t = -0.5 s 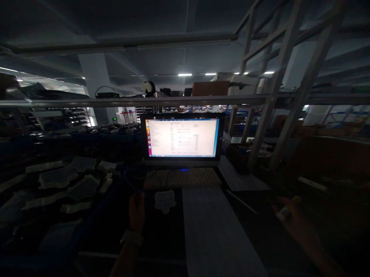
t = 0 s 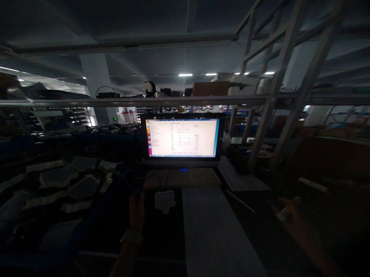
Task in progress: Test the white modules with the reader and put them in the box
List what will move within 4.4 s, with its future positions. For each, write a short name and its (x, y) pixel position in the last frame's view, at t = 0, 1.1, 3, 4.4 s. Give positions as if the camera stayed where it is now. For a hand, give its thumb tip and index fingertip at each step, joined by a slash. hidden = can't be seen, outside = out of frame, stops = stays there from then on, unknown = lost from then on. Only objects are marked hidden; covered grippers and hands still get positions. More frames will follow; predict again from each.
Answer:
yellow and white marker pen: (287, 210) (288, 210) (245, 264) (230, 214)
right hand: (274, 206)/(278, 201) (274, 206)/(278, 201) (235, 258)/(224, 251) (219, 215)/(221, 219)

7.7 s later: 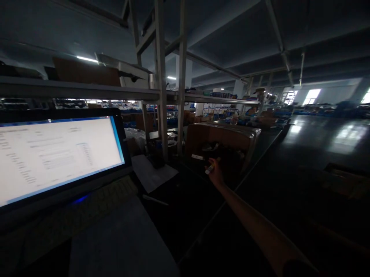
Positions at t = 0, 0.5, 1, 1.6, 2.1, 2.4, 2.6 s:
yellow and white marker pen: (212, 167) (189, 174) (155, 184) outside (150, 209) (165, 207) (166, 206)
white plastic module: (198, 157) (198, 158) (140, 195) outside outside outside outside
right hand: (205, 166)/(208, 159) (196, 157)/(202, 153) (147, 203)/(145, 183) outside (136, 215)/(145, 207) (152, 204)/(160, 202) (153, 203)/(161, 201)

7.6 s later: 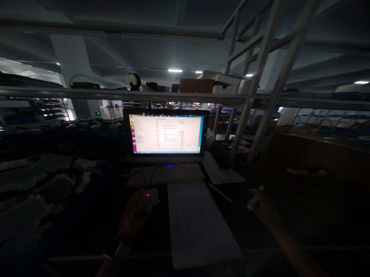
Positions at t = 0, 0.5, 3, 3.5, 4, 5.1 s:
blue reader cable with probe: hidden hidden hidden (118, 178) (139, 171) (138, 174)

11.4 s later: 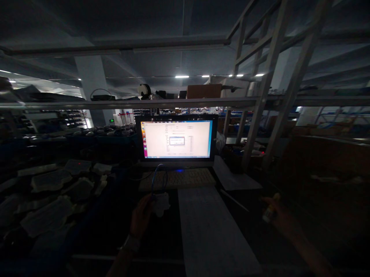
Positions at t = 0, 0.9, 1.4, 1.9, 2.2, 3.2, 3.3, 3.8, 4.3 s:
blue reader cable with probe: (153, 179) (153, 180) (153, 179) (153, 180) (153, 180) (153, 180) (152, 180) (132, 184) (133, 184)
left hand: (152, 202)/(153, 197) (152, 201)/(153, 196) (153, 202)/(153, 197) (152, 202)/(152, 197) (152, 203)/(153, 197) (153, 202)/(153, 197) (152, 202)/(151, 197) (143, 199)/(140, 196) (144, 199)/(140, 196)

